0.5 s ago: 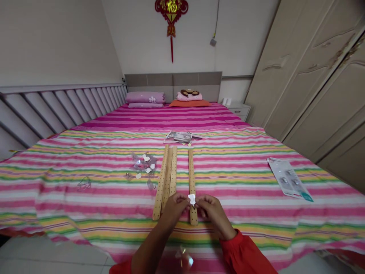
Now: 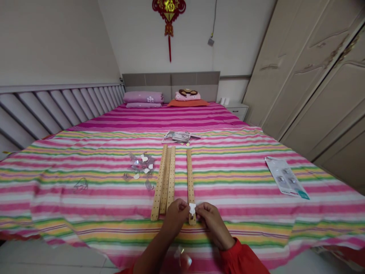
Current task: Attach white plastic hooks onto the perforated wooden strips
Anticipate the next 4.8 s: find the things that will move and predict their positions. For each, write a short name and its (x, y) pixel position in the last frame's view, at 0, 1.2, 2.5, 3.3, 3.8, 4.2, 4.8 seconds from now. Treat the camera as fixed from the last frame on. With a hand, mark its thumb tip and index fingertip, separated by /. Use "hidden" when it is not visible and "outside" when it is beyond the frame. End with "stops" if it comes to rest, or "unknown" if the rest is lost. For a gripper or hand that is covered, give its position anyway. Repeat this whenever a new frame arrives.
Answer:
white plastic hook: (136, 177) (136, 177) (136, 177) (136, 177) (136, 176) (129, 173) (175, 180)
left hand: (189, 207)/(188, 209) (187, 207)/(189, 211) (173, 195)/(175, 196) (133, 180)/(136, 181) (135, 179)/(135, 179) (128, 175)/(130, 174) (173, 177)/(172, 182)

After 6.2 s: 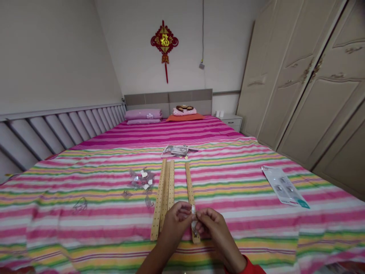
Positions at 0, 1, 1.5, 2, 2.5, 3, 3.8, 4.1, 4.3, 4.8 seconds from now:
left hand: (196, 214)/(191, 208) (196, 205)/(196, 206) (193, 205)/(191, 204) (191, 206)/(191, 205) (190, 207)/(190, 206) (190, 210)/(192, 208) (146, 189)/(148, 185) (147, 188)/(144, 187) (146, 186)/(144, 188) (142, 183)/(144, 185)
right hand: (196, 210)/(197, 217) (198, 206)/(198, 210) stops

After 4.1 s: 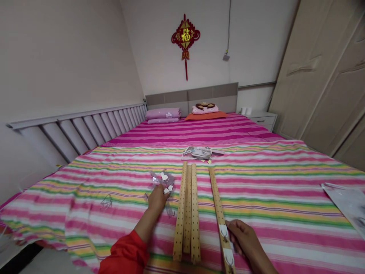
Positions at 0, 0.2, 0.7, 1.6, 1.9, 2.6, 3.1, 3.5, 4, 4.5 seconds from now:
white plastic hook: (167, 191) (166, 190) (165, 187) (229, 225) (233, 218) (221, 213) stops
left hand: (168, 192)/(165, 191) (167, 191)/(165, 192) (163, 188)/(165, 190) (225, 216)/(220, 225) (225, 210)/(223, 216) (218, 209)/(217, 209) (218, 210)/(216, 210) (217, 210)/(214, 208) (219, 211)/(216, 209) (178, 188)/(178, 189)
right hand: (225, 219)/(232, 233) (226, 219)/(232, 232) (226, 219)/(231, 231) (234, 230)/(228, 227) (234, 221)/(230, 221) (222, 208)/(227, 217) (222, 207)/(227, 216) (222, 208)/(227, 216) (221, 207)/(227, 217) (225, 207)/(228, 220)

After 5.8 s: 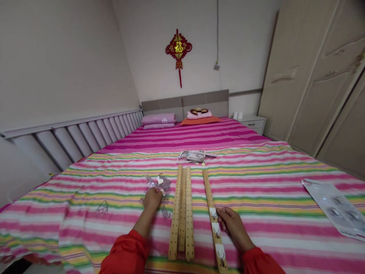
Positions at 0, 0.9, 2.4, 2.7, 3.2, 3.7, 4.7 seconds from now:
white plastic hook: (162, 191) (210, 223) (228, 238) (222, 219) (211, 200) stops
left hand: (160, 190)/(159, 194) (206, 231)/(212, 229) (220, 238)/(227, 237) (218, 217)/(220, 212) (213, 195)/(210, 196) (209, 195)/(208, 196) (209, 198)/(207, 197)
right hand: (216, 206)/(220, 218) (221, 205)/(220, 212) (225, 229)/(225, 235) (224, 215)/(225, 218) (214, 197)/(215, 200) stops

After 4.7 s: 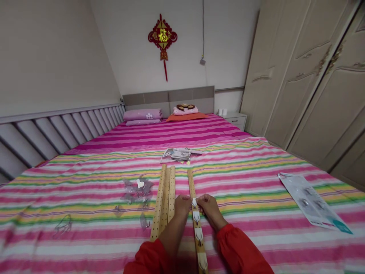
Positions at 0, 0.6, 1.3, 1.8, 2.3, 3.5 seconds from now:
white plastic hook: (141, 184) (141, 184) (139, 182) (139, 186) (135, 181) (195, 235)
left hand: (193, 199)/(191, 199) (151, 184)/(154, 184) (136, 183)/(135, 186) (135, 185)/(134, 188) (134, 182)/(131, 185) (186, 234)/(198, 234)
right hand: (196, 198)/(199, 201) (197, 197)/(201, 205) (197, 196)/(201, 204) (197, 196)/(201, 205) (197, 197)/(201, 205) (196, 229)/(194, 231)

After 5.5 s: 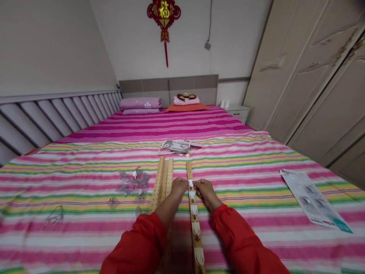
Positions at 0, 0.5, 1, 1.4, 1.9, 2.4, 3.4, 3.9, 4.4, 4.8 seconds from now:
white plastic hook: (135, 174) (135, 174) (135, 174) hidden hidden hidden (131, 172) (123, 168) (123, 179) (125, 185)
right hand: (192, 180)/(196, 186) (192, 180)/(196, 186) (192, 180)/(197, 188) (195, 179)/(196, 189) (195, 180)/(197, 190) (195, 180)/(197, 190) (195, 180)/(197, 190) (195, 181)/(197, 191) (184, 180)/(187, 187) (138, 190)/(133, 190)

